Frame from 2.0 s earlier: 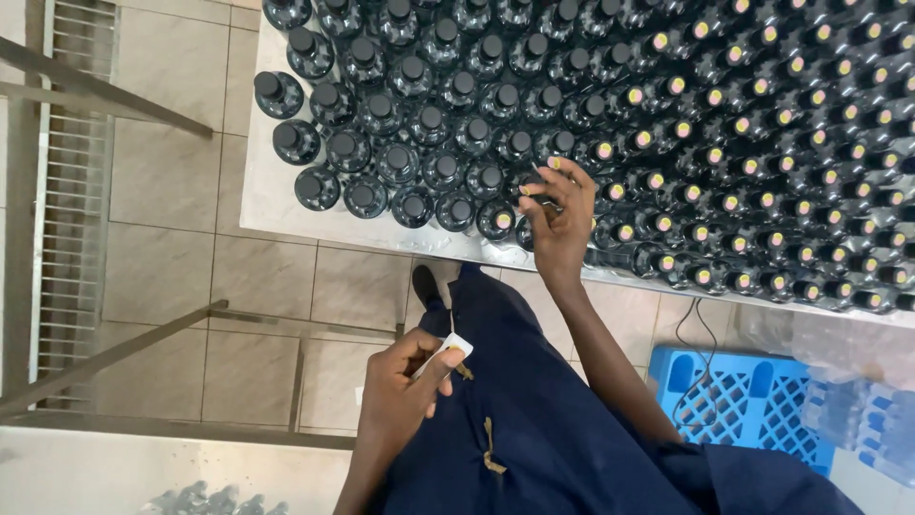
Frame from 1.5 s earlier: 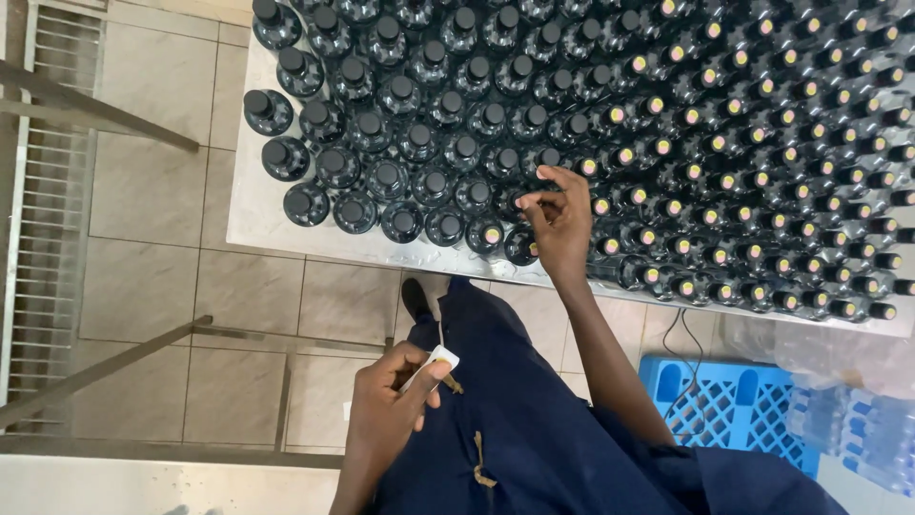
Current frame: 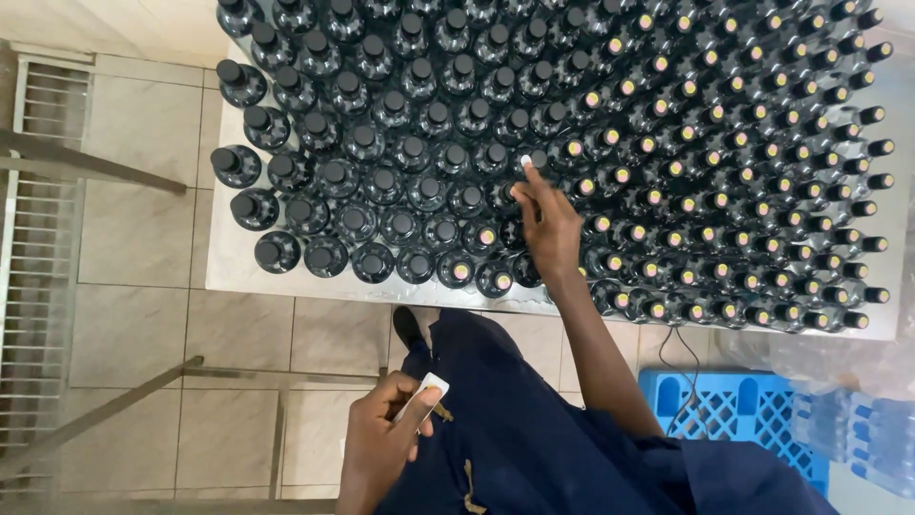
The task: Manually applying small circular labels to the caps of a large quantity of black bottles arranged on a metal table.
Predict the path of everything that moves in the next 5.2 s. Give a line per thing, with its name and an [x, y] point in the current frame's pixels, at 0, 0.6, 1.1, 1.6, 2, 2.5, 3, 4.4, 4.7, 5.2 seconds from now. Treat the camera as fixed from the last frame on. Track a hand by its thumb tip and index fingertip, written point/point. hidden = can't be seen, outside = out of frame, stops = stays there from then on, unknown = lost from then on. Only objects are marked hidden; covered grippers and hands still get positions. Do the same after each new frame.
white label backing strip: [429, 391] [431, 391] [439, 385] [435, 373] [437, 365] [439, 367] [421, 365] [462, 419] [461, 422] [469, 410]
round yellow-pink sticker: [526, 160] [535, 157] [534, 154] [538, 161] [538, 161] [538, 156] [545, 174] stops
left hand: [434, 388]/[428, 408] [438, 387]/[431, 408] [442, 383]/[437, 402] [439, 369]/[432, 390] [442, 361]/[436, 382] [443, 365]/[436, 386] [426, 364]/[416, 381] [464, 404]/[464, 391] [467, 403]/[464, 395] [481, 413]/[443, 421]
right hand: [516, 196]/[530, 167] [518, 192]/[535, 161] [524, 181]/[532, 155] [541, 161]/[540, 162] [539, 160]/[541, 161] [535, 155]/[537, 152] [505, 264]/[511, 256] [480, 421]/[477, 400] [484, 422]/[484, 410] [501, 431]/[495, 421]

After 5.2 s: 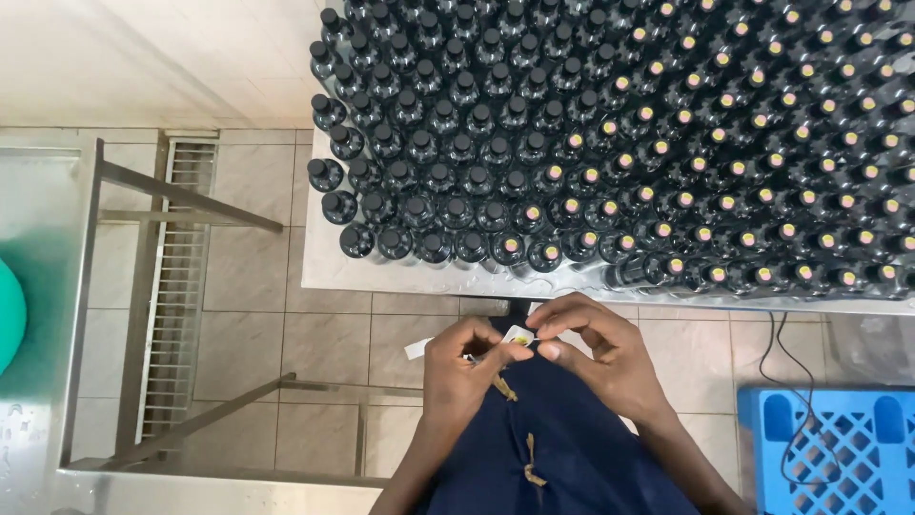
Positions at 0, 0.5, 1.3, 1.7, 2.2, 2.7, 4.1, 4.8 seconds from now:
white label backing strip: [516, 339] [514, 340] [519, 338] [513, 342] [531, 337] [530, 340] [480, 303] [501, 276]
left hand: [530, 349]/[496, 357] [521, 347]/[521, 323] [531, 345]/[504, 349] [537, 350]/[517, 324] [540, 345]/[516, 359] [546, 353]/[507, 364] [471, 294]/[479, 318] [501, 270]/[507, 291]
right hand: [543, 347]/[537, 339] [538, 336]/[542, 308] [547, 345]/[562, 297] [545, 339]/[566, 284] [559, 343]/[581, 293] [549, 343]/[565, 303] [592, 88]/[606, 48] [592, 102]/[582, 77]

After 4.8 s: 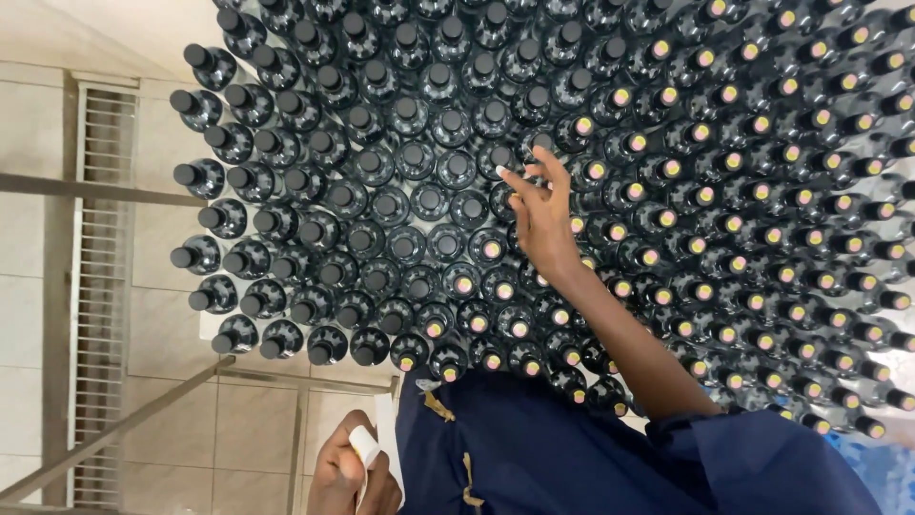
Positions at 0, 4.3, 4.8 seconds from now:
right hand: [516, 197]/[503, 175] [611, 40]/[612, 43] [592, 43]/[605, 36]

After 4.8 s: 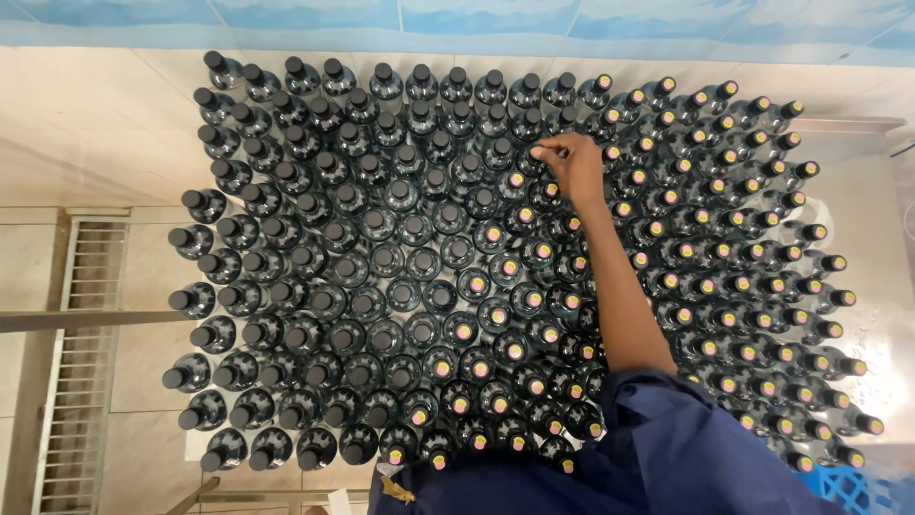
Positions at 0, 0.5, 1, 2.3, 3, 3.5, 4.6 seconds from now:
right hand: [530, 150]/[539, 144] [524, 191]/[534, 195] outside outside outside outside outside

